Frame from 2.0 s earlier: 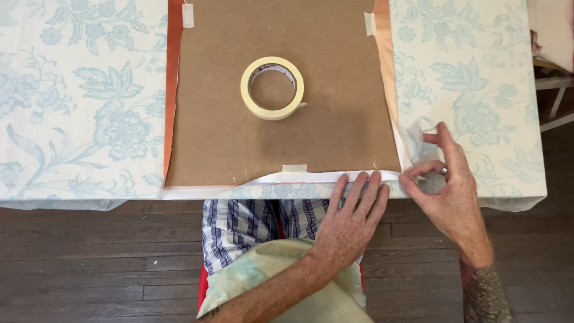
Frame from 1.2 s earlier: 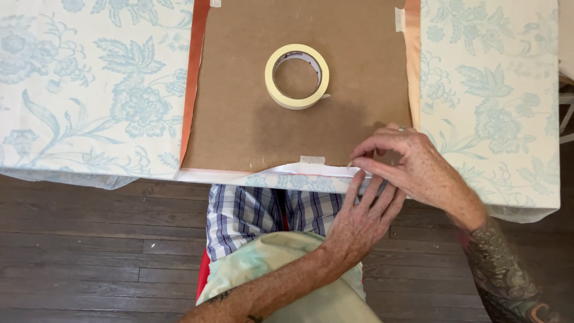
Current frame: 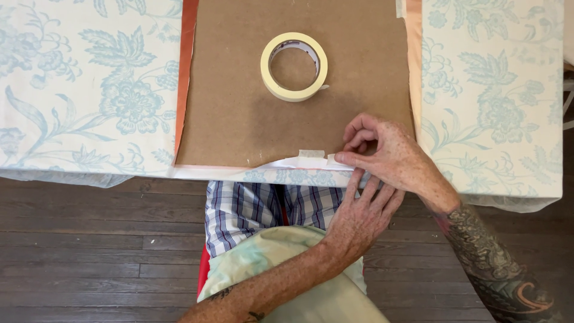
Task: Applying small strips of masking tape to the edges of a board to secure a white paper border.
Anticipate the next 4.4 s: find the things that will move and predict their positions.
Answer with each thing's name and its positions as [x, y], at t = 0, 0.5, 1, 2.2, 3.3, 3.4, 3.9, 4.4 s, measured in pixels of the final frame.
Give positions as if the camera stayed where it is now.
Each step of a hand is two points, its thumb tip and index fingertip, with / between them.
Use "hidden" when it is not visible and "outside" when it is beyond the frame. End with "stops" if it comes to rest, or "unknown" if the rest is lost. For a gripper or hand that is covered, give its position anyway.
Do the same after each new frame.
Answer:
left hand: [391, 199]/[403, 180] [393, 200]/[401, 182] [390, 202]/[403, 181] [389, 210]/[405, 186] [389, 213]/[401, 191] [389, 211]/[404, 188] [392, 207]/[406, 183] [390, 213]/[403, 188]
right hand: [337, 160]/[345, 144] [337, 159]/[343, 143] [342, 157]/[351, 141] [334, 162]/[346, 145] [330, 165]/[345, 143] [334, 166]/[346, 141] [338, 166]/[345, 132] [324, 166]/[329, 125]

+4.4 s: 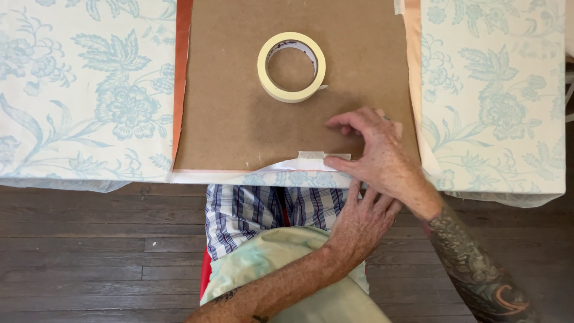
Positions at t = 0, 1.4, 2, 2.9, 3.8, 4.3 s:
right hand: [323, 167]/[328, 126] [345, 161]/[345, 155] [346, 162]/[345, 152] [349, 162]/[346, 154] [347, 166]/[344, 149] [343, 162]/[344, 157]

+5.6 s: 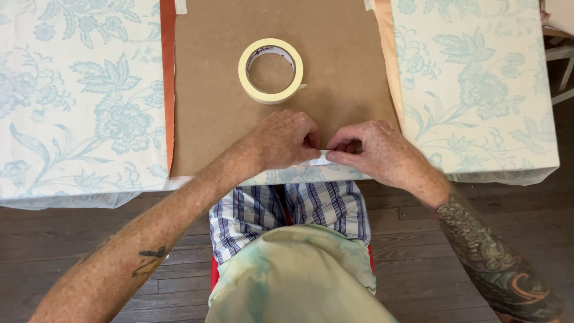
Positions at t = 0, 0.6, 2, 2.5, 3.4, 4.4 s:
white and orange sheet bordering the board: [315, 161] [306, 163] [309, 163] [300, 164] [300, 169] [324, 158]
left hand: [320, 154]/[317, 152] [317, 153]/[317, 149] [315, 148]/[311, 151] [313, 152]/[307, 139] [314, 156]/[303, 135] [322, 189]/[319, 152]
right hand: [331, 156]/[328, 152] [330, 155]/[335, 154] [329, 152]/[337, 153] [322, 159]/[334, 153] [327, 160]/[341, 151] [336, 146]/[348, 142]

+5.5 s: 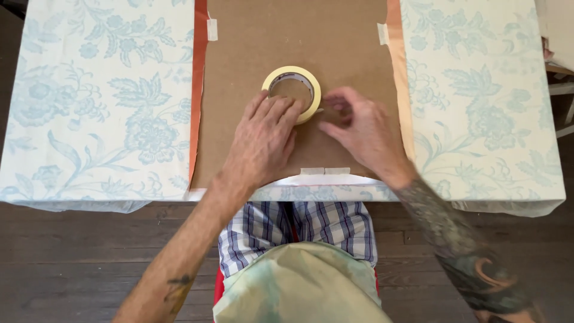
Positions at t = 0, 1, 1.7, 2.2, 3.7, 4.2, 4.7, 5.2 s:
masking tape roll: [291, 93] [285, 109] [276, 104] [274, 110] stops
small masking tape strip: hidden [338, 130] [321, 144] [336, 172] [294, 166] [283, 176] stops
white and orange sheet bordering the board: [314, 180] [314, 180] [314, 180] [297, 182] [287, 181] [279, 182] stops
left hand: [293, 134]/[300, 107] [318, 127]/[316, 126] [304, 128]/[303, 126] [193, 195]/[213, 181] [194, 182]/[190, 183] stops
right hand: [320, 130]/[324, 100] [320, 131]/[326, 122] [315, 155]/[322, 146] [333, 186]/[336, 165] [301, 176]/[299, 148] [288, 183]/[288, 169] stops

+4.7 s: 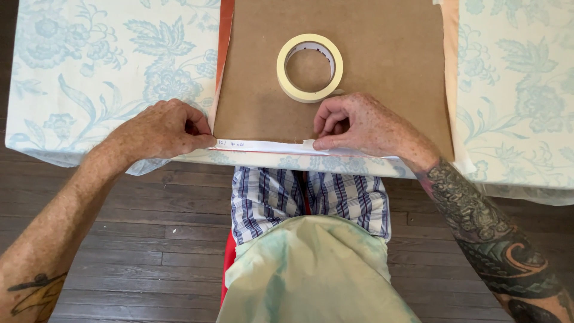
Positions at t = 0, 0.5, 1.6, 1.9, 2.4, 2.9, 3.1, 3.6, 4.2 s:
white and orange sheet bordering the board: [309, 151] [308, 151] [296, 149] [297, 149] [308, 150] [313, 150] [313, 150] [300, 149] [310, 150]
right hand: [318, 151]/[318, 138] [315, 151]/[318, 137] [303, 150]/[313, 136] [304, 150]/[316, 135] [322, 150]/[327, 136] [327, 140]/[334, 131] [326, 149]/[334, 135] [307, 152]/[320, 135] [327, 151]/[320, 138]

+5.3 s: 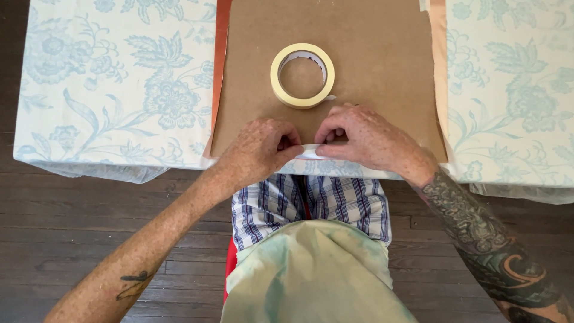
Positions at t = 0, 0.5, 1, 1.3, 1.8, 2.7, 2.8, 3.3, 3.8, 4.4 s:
left hand: [300, 149]/[298, 149] [298, 146]/[296, 145] [295, 143]/[293, 147] [298, 145]/[293, 151] [299, 137]/[289, 150] [297, 138]/[286, 139] [296, 137]/[287, 136] [298, 150]/[284, 146] [297, 145]/[276, 140] [298, 146]/[277, 141]
right hand: [318, 154]/[319, 149] [318, 153]/[325, 149] [319, 154]/[326, 148] [319, 154]/[325, 148] [313, 154]/[319, 148] [316, 152]/[323, 134] [317, 152]/[323, 134] [323, 151]/[328, 136] [332, 145]/[337, 153] [315, 147]/[324, 150]

